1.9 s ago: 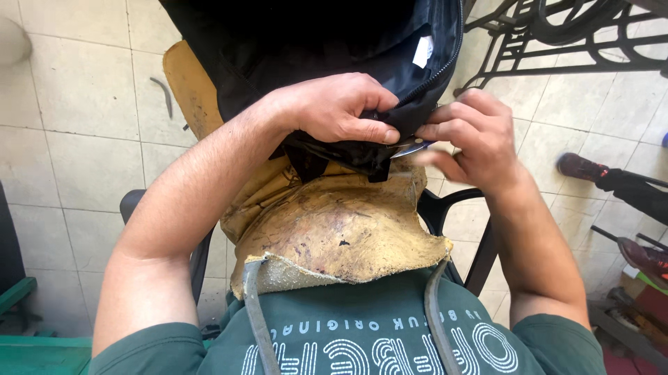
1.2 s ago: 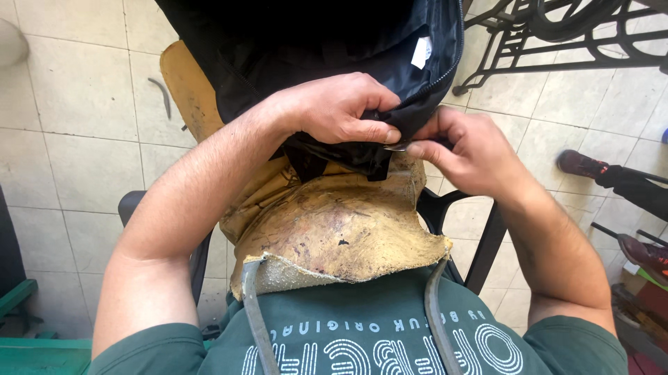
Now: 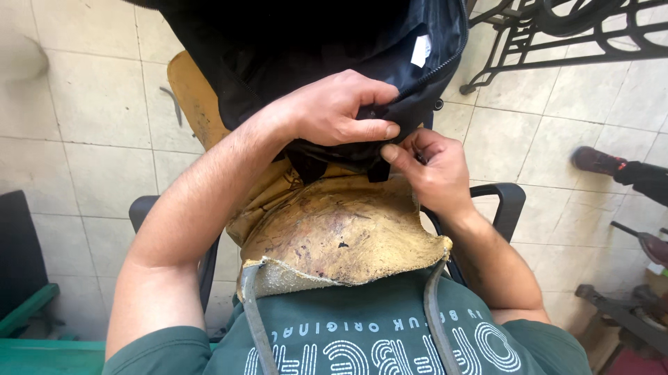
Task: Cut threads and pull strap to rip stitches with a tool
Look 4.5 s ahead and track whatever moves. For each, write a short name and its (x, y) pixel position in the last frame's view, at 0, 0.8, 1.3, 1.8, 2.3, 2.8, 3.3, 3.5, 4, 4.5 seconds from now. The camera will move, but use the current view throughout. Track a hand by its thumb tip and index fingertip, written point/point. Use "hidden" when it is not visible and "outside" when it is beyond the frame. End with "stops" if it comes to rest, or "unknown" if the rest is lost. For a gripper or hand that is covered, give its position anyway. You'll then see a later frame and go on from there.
black backpack: (329, 57) (326, 59) (324, 60) (322, 60) (320, 59) (318, 62) (325, 54) (324, 49) (316, 51) (323, 45)
blue-handled thread snips: (422, 158) (441, 155) (429, 152) (429, 153) (416, 151) (444, 166) (439, 139) (417, 144) (400, 170) (403, 172)
left hand: (395, 130)/(379, 129) (395, 128)/(369, 127) (393, 127)/(367, 124) (392, 128)/(364, 123) (393, 130)/(370, 127) (397, 137)/(370, 130) (392, 149)/(388, 128) (400, 153)/(374, 125) (370, 165)/(367, 147) (398, 128)/(396, 130)
right hand: (383, 150)/(394, 159) (432, 167)/(441, 141) (423, 160)/(431, 144) (423, 160)/(432, 145) (408, 158)/(411, 141) (406, 166)/(416, 153) (401, 136)/(434, 98) (403, 125)/(419, 78) (403, 154)/(415, 140) (414, 155)/(407, 150)

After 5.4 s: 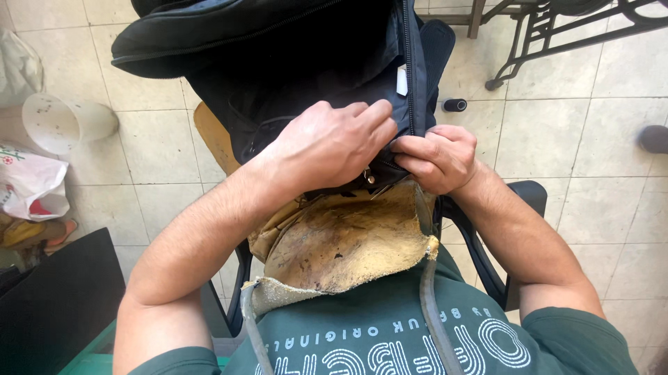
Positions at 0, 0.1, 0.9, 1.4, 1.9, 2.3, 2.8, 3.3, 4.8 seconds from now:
black backpack: (308, 75) (309, 75) (310, 71) (311, 72) (316, 75) (324, 71) (310, 72) (324, 67) (303, 86)
blue-handled thread snips: (395, 184) (395, 185) (391, 190) (392, 192) (392, 194) (400, 194) (415, 190) (387, 132) (400, 156)
left hand: (384, 133)/(377, 133) (382, 136)/(375, 131) (373, 122)/(366, 116) (383, 151)/(375, 145) (382, 146)/(370, 148) (375, 138)/(371, 132) (390, 205)/(371, 152) (369, 158)/(378, 148) (377, 150)/(363, 154)
right hand: (408, 163)/(397, 159) (409, 165)/(398, 160) (411, 172)/(398, 162) (408, 171)/(399, 162) (406, 169)/(399, 164) (415, 175)/(400, 165) (413, 156)/(404, 150) (368, 142)/(374, 124) (402, 149)/(405, 144)

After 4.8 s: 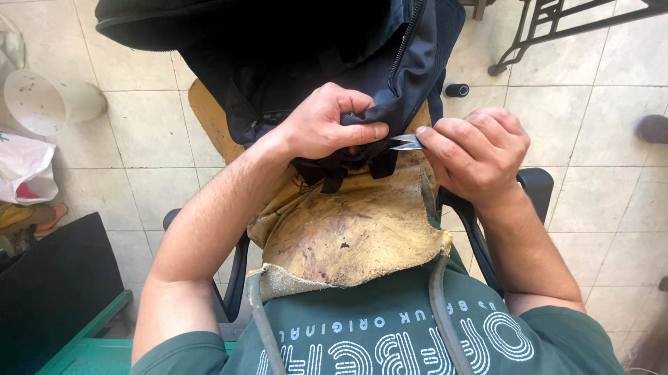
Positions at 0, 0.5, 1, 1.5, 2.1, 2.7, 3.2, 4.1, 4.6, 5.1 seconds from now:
black backpack: (308, 63) (308, 63) (307, 63) (303, 64) (344, 58) (366, 53) (372, 53) (376, 47) (378, 47) (344, 52)
blue-handled thread snips: (412, 142) (397, 156) (416, 182) (447, 116) (462, 138) (459, 149) (469, 140) (470, 148) (488, 145) (463, 165)
left hand: (387, 135)/(371, 139) (390, 136)/(372, 141) (389, 135)/(374, 140) (383, 126)/(371, 133) (425, 188)/(407, 165) (422, 154)/(414, 152) (415, 150)/(413, 152) (415, 148)/(406, 147) (361, 150)/(365, 154) (416, 148)/(400, 123)
right hand: (415, 134)/(418, 129) (393, 151)/(396, 140) (394, 150)/(385, 143) (425, 134)/(432, 114) (452, 148)/(453, 104) (435, 152)/(448, 134) (437, 145)/(446, 129) (432, 153)/(440, 141) (443, 157)/(450, 139) (424, 161)/(439, 145)

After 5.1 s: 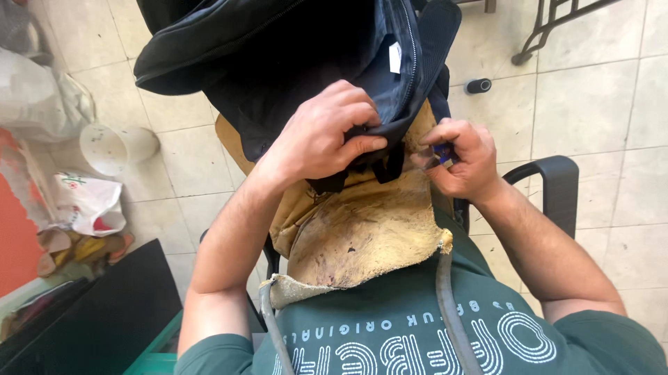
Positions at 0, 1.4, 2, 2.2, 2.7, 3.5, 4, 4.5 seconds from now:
black backpack: (308, 68) (273, 79) (269, 68) (273, 70) (269, 78) (280, 84) (274, 91) (263, 95)
blue-handled thread snips: (438, 155) (479, 88) outside outside outside outside stops
left hand: (390, 145)/(373, 124) (374, 160)/(369, 133) (356, 151)/(359, 139) (363, 153)/(361, 137) (356, 150)/(358, 117) (304, 127)/(273, 57) (262, 119)/(257, 89) (249, 153)/(228, 119)
right hand: (411, 157)/(424, 140) (473, 100)/(488, 88) outside outside outside (350, 113)/(371, 96) (358, 102)/(374, 98) (360, 100)/(378, 96)

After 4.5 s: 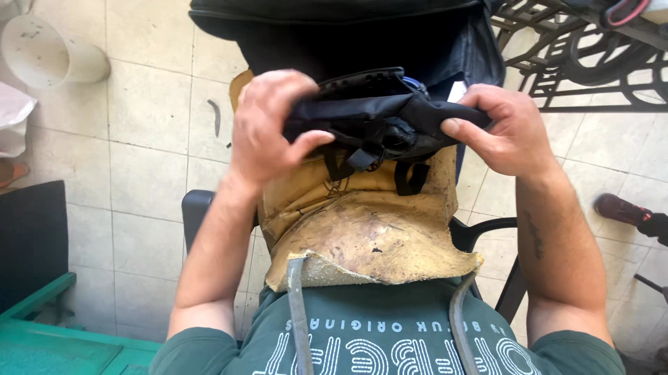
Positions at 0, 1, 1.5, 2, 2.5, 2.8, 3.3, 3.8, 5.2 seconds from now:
black backpack: (360, 83) (391, 14) (425, 134) (427, 118) (450, 115) (464, 117) (440, 129) (433, 131) (454, 85)
left hand: (333, 136)/(316, 92) (299, 94)/(300, 63) (265, 240)/(315, 177) (265, 220)/(293, 156) (262, 183)/(277, 135) (252, 175)/(242, 116) (273, 204)/(285, 169) (280, 209)/(277, 177) outside/(496, 322)
right hand: (444, 125)/(457, 127) (576, 87)/(570, 96) outside/(639, 146) (665, 158)/(637, 125) outside/(633, 163) outside/(631, 198) (637, 202)/(610, 182) (630, 206)/(600, 179) (658, 203)/(618, 175)

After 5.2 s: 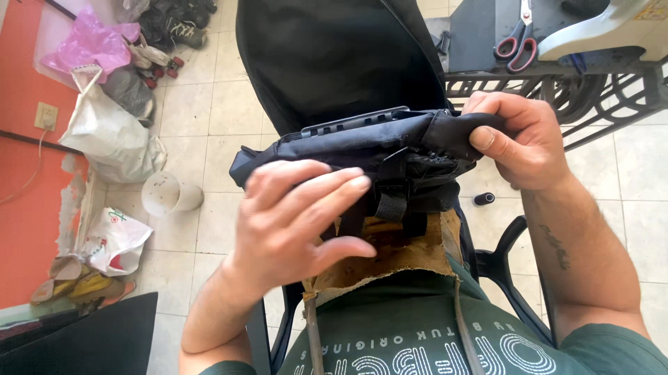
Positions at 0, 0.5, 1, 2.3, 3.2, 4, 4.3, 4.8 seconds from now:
black backpack: (350, 109) (355, 107) (349, 109) (347, 100) (328, 134) (327, 142) (326, 137) (322, 136)
left hand: (377, 249)/(363, 186) (337, 225)/(365, 194) (360, 182)/(374, 168) (384, 115)/(377, 121) (385, 142)/(380, 110) (383, 146)/(380, 109) (384, 143)/(380, 106) (380, 129)/(377, 92)
right hand: (480, 134)/(474, 134) (477, 137)/(475, 141) (470, 142)/(465, 136) (451, 155)/(458, 133) (452, 167)/(480, 139) (443, 230)/(421, 215) (455, 172)/(497, 155) (449, 160)/(490, 151)

